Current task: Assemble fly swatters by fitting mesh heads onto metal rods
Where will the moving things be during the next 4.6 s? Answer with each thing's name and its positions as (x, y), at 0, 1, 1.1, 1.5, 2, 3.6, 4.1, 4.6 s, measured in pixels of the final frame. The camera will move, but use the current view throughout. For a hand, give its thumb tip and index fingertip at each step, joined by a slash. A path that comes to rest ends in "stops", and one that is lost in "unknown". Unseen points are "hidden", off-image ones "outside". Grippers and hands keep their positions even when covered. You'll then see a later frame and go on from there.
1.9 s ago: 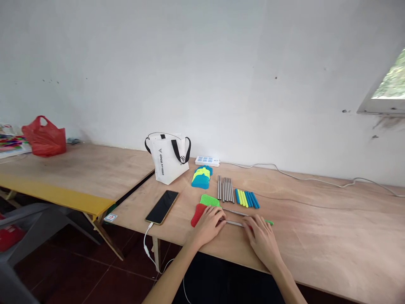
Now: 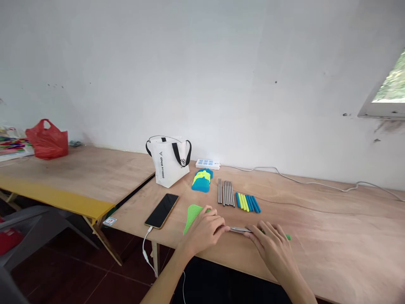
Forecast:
green fly swatter: (237, 229) (251, 221) (253, 221) (253, 222) (234, 230) (247, 224) (267, 226) (266, 224)
left hand: (228, 225)/(223, 232) (208, 212)/(202, 219) (209, 212)/(203, 219) (216, 214)/(209, 224) (232, 228)/(221, 233) (224, 220)/(218, 225) (218, 217)/(212, 223) (211, 211)/(208, 216)
right hand: (250, 233)/(249, 234) (311, 235)/(308, 229) (314, 236)/(311, 230) (300, 234)/(295, 227) (244, 233)/(243, 239) (281, 230)/(280, 231) unknown

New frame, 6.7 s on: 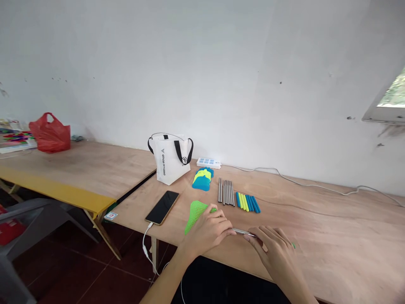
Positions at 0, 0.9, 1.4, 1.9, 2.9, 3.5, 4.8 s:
green fly swatter: (239, 231) (253, 222) (251, 218) (238, 229) (230, 217) (231, 221) (231, 224)
red fly swatter: (232, 229) (232, 229) (232, 229) (232, 229) (232, 229) (232, 229) (231, 218)
left hand: (237, 231)/(229, 233) (213, 214)/(207, 219) (204, 206)/(202, 214) (240, 232)/(230, 235) (218, 215)/(220, 218) (219, 219)/(223, 222) (218, 221)/(220, 223)
right hand: (249, 235)/(249, 238) (303, 236)/(300, 234) (310, 235)/(308, 234) (246, 229)/(248, 236) (260, 226)/(256, 226) (262, 229)/(260, 232) (260, 229)/(257, 230)

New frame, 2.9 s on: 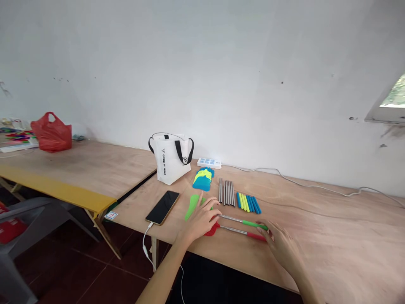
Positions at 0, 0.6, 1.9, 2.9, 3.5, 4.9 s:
red fly swatter: (232, 230) (232, 230) (232, 218) (231, 212) stops
left hand: (219, 216)/(221, 218) (219, 220)/(223, 223) (218, 221)/(220, 223) (219, 216)/(219, 214) (217, 215)/(221, 214) (209, 213)/(205, 200)

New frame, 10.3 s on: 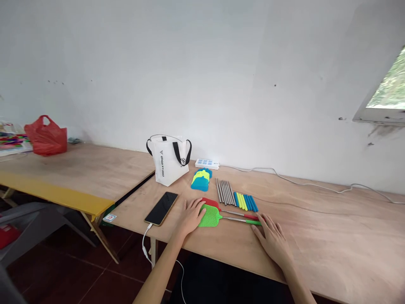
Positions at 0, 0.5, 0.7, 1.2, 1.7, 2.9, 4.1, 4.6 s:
green fly swatter: (232, 219) (230, 219) (230, 219) (229, 220) (228, 221) (272, 199) (294, 211) (292, 213)
red fly swatter: (232, 213) (230, 216) (230, 216) (230, 217) (230, 217) (276, 200) (297, 212) (298, 215)
left hand: (205, 209)/(207, 203) (202, 208)/(204, 201) (202, 208)/(205, 202) (202, 209)/(206, 203) (205, 207)/(206, 199) (201, 198)/(202, 194) (206, 209)/(209, 207) (207, 209)/(209, 209)
right hand: (255, 227)/(256, 215) (257, 226)/(256, 225) (256, 226)/(254, 226) (254, 227)/(250, 221) (256, 225)/(252, 225) (281, 217)/(278, 224) (311, 233)/(309, 228) (312, 238)/(314, 244)

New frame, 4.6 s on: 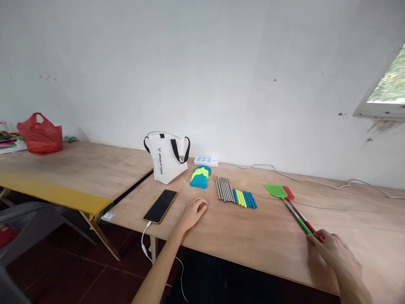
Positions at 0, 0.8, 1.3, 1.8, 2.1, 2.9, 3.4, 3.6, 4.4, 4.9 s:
green fly swatter: (291, 209) (291, 209) (301, 206) stops
red fly swatter: (296, 211) (308, 209) stops
right hand: (310, 233)/(312, 239) (320, 230)/(317, 234) (321, 228)/(324, 233) (313, 229)/(317, 232) (316, 231)/(316, 230) (315, 229)/(319, 239) (312, 229)/(316, 233) (315, 230)/(318, 237) (316, 230)/(319, 238) (315, 229)/(323, 230)

